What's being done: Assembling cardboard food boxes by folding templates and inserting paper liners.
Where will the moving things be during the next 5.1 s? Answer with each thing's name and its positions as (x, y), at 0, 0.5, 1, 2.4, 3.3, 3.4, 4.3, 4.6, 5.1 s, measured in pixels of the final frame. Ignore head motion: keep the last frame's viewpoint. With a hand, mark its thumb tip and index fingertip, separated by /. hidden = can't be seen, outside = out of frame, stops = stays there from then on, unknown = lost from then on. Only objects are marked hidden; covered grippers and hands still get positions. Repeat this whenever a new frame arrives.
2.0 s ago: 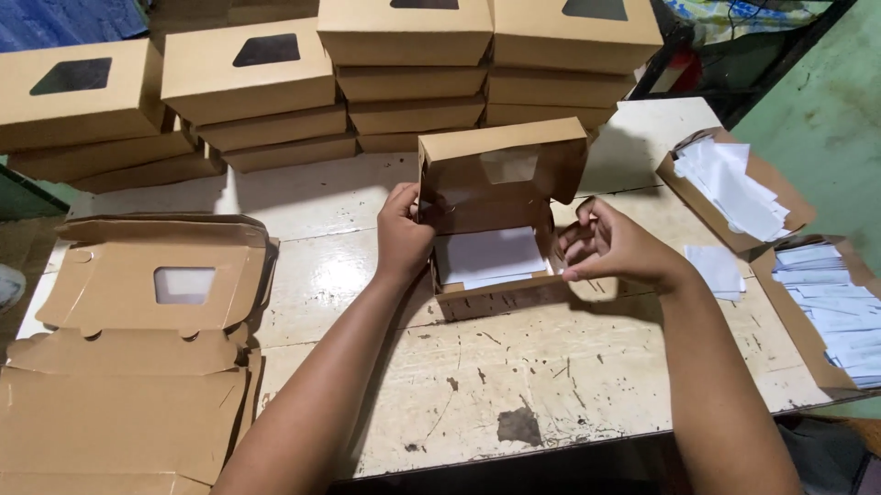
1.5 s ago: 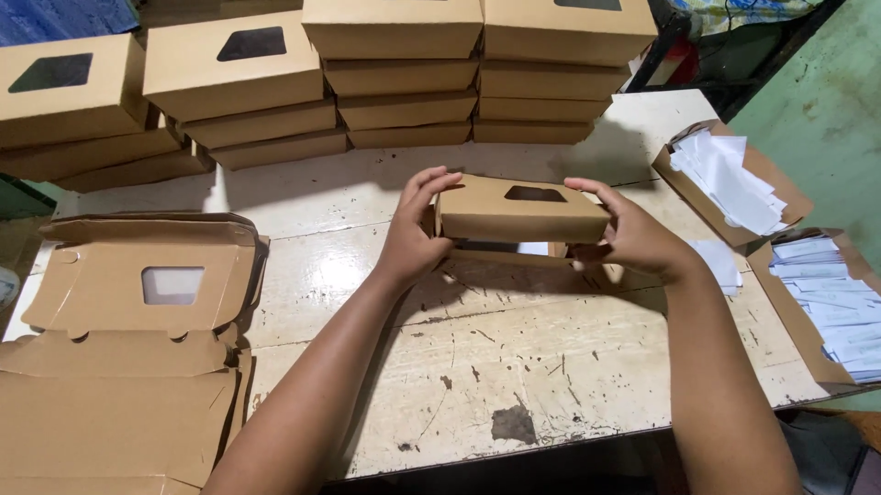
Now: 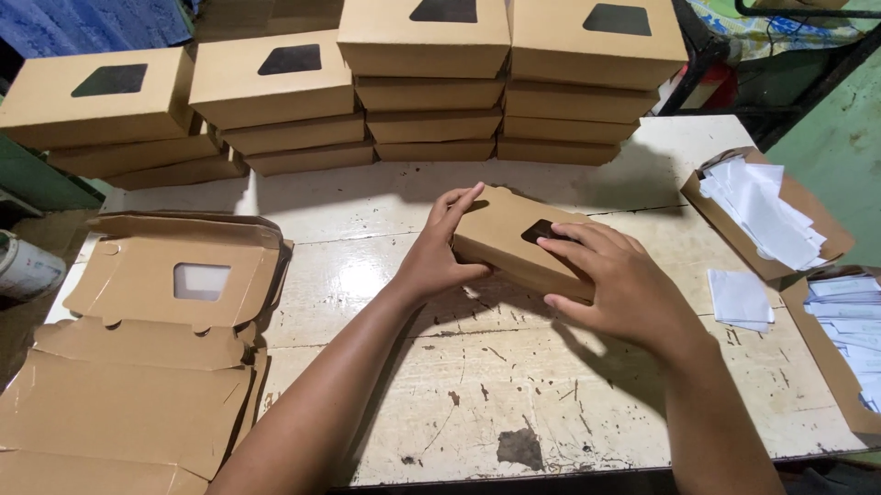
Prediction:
folded cardboard box with window: (530, 243) (534, 242) (537, 239) (579, 247) (573, 249) (571, 249) (557, 246) (543, 239) (525, 249)
left hand: (488, 273)/(484, 186) (494, 255)/(487, 202) (490, 267)/(491, 203) (495, 272)/(486, 186) (491, 272)/(498, 199) (492, 274)/(497, 201) (497, 252)/(483, 191) (484, 259)/(471, 176) (470, 253)/(480, 208)
right hand: (553, 305)/(541, 246) (589, 305)/(557, 228) (588, 297)/(559, 237) (544, 283)/(536, 239) (520, 280)/(525, 231) (516, 284)/(519, 235) (587, 236)/(600, 199) (581, 226)/(605, 178) (555, 232)/(569, 205)

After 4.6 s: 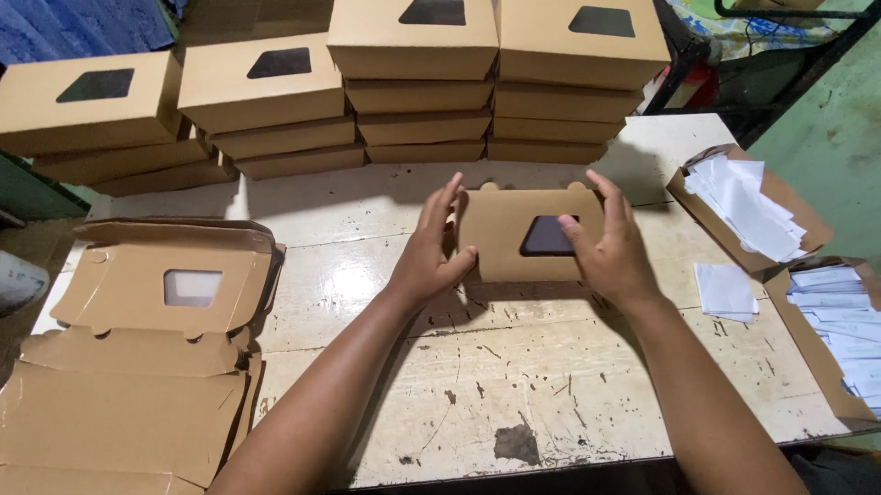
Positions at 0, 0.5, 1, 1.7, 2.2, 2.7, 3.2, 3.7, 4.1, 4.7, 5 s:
folded cardboard box with window: (530, 237) (512, 247) (508, 252) (325, 89) (228, 47) (235, 43) stops
left hand: (472, 258)/(458, 176) (459, 252)/(467, 208) (455, 255)/(466, 210) (446, 234)/(471, 226) (437, 243)/(462, 244) (460, 232)/(470, 224) (456, 247)/(478, 248) (242, 275)/(240, 219) (185, 240)/(194, 242) (215, 279)/(206, 231) (224, 276)/(202, 259)
right hand: (567, 223)/(589, 176) (542, 229)/(554, 203) (499, 276)/(503, 214) (365, 179)/(297, 25) (251, 98)/(196, 25) (409, 221)/(396, 202) (508, 216)/(499, 215) stops

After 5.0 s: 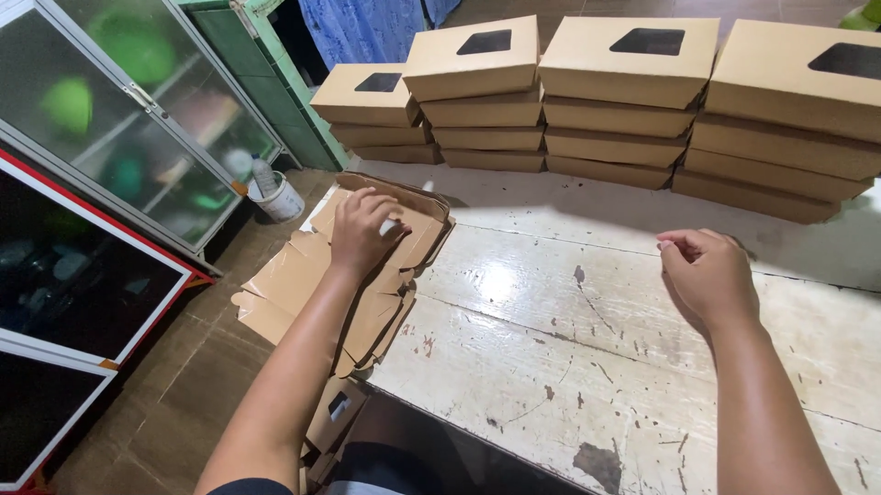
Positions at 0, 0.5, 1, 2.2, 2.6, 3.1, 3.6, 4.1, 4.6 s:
flat cardboard box template: (344, 272) (345, 270) (306, 250) (596, 320) (597, 318) (617, 318) (621, 315) (632, 337) (632, 357)
left hand: (410, 228)/(401, 211) (406, 216)/(401, 208) (285, 124)/(273, 120) (639, 349)/(669, 291) (649, 338)/(664, 290) (657, 333)/(668, 302) (649, 305)/(657, 273) (640, 315)/(640, 255) (639, 315)/(655, 275)
right hand: (672, 246)/(656, 244) (673, 245)/(657, 243) (676, 245)/(661, 243) (731, 302)/(741, 270) (746, 316)/(737, 304) (765, 310)/(769, 306) (686, 347)/(696, 340) (773, 327)/(749, 290) (725, 302)/(724, 291)

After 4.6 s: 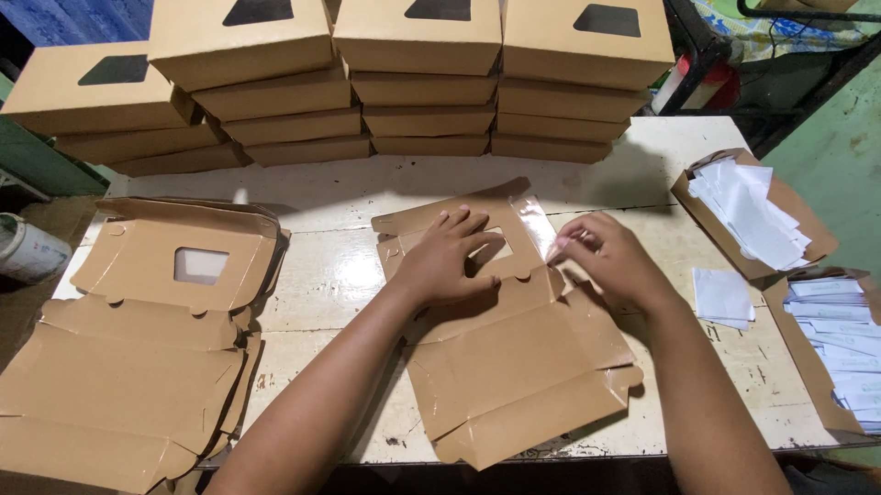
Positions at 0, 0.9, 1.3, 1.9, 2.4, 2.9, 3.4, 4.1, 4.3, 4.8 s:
flat cardboard box template: (502, 323) (502, 346) (513, 342) (534, 344) (533, 341) (525, 340) (529, 339) (518, 337) (513, 325) (510, 310)
left hand: (498, 282)/(501, 239) (497, 282)/(501, 245) (456, 222)/(442, 166) (485, 238)/(492, 191) (471, 230)/(476, 184) (456, 233)/(469, 188) (469, 234)/(455, 166) (474, 257)/(487, 212) (470, 276)/(480, 224) (468, 273)/(452, 215)
right hand: (560, 250)/(556, 240) (530, 265)/(522, 221) (548, 246)/(545, 197) (565, 238)/(569, 217) (610, 241)/(585, 218) (563, 252)/(568, 244) (574, 227)/(581, 212) (515, 336)/(516, 272) (512, 327)/(514, 260) (511, 312)/(525, 252)

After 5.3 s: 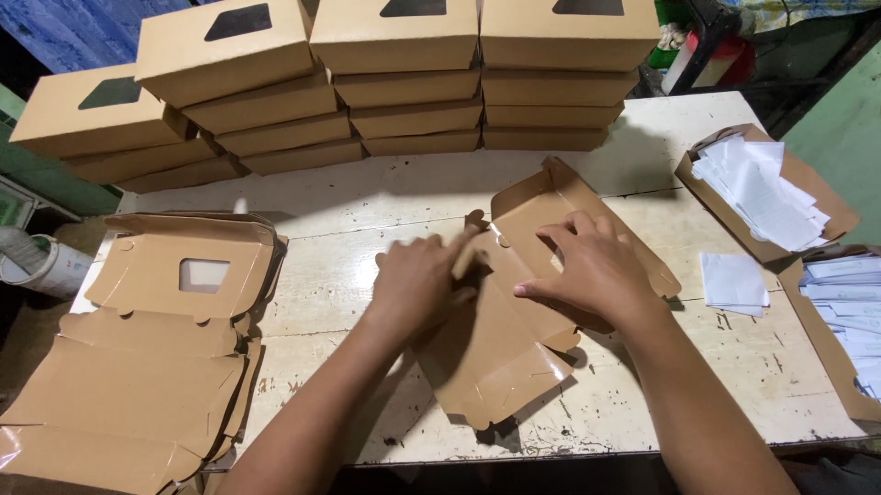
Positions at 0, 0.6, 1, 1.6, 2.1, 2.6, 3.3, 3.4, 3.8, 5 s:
flat cardboard box template: (516, 292) (528, 285) (538, 278) (541, 285) (482, 299) (513, 284) (536, 279) (539, 281) (541, 283) (547, 298)
left hand: (470, 296)/(471, 231) (449, 287)/(412, 211) (472, 281)/(481, 248) (488, 293)/(504, 240) (498, 290)/(490, 277) (494, 293)/(525, 253) (471, 249)/(450, 181) (483, 253)/(476, 177) (496, 264)/(477, 185) (394, 196)/(381, 153)
right hand: (511, 291)/(542, 236) (523, 277)/(559, 233) (558, 252)/(613, 183) (612, 215)/(640, 187) (546, 274)/(513, 250) (712, 239)/(687, 199) (516, 316)/(520, 272) (510, 319)/(518, 273) (511, 318)/(518, 275) (518, 337)/(506, 286)

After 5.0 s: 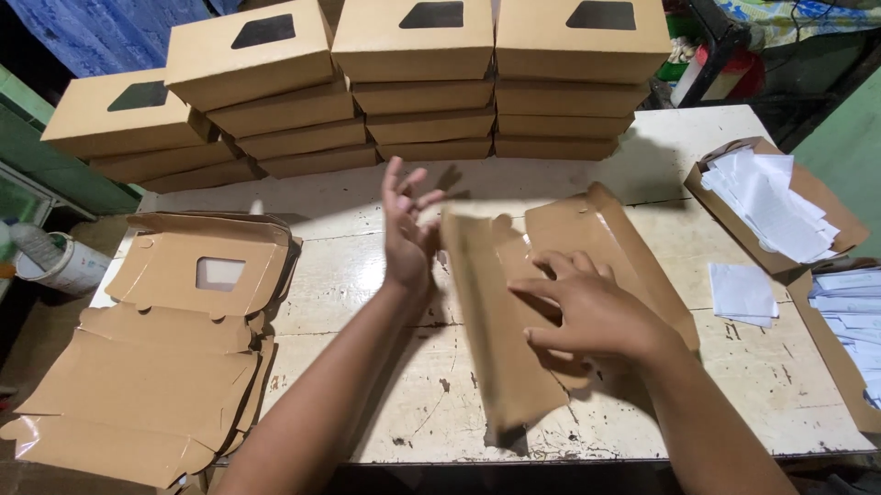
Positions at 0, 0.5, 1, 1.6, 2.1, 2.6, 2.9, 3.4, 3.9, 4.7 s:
flat cardboard box template: (557, 305) (535, 355) (487, 318) (443, 316) (451, 309) (449, 313) (450, 315) (450, 318) (453, 324) (444, 320)
left hand: (409, 202)/(397, 160) (507, 290)/(529, 261) (475, 301)/(455, 264) (513, 257)/(514, 213) (506, 245)/(507, 237) (531, 263)/(536, 257) (532, 265)/(538, 259) (533, 271)/(539, 263) (543, 279)/(555, 271) (526, 260)/(535, 242)
right hand: (529, 343)/(516, 293) (530, 379)/(505, 360) (595, 246)/(600, 239) (556, 259)/(545, 247) (568, 236)/(543, 212) (560, 256)/(555, 267) (555, 263)/(554, 269) (541, 249)/(531, 253) (550, 247)/(517, 224) (542, 253)/(536, 254)

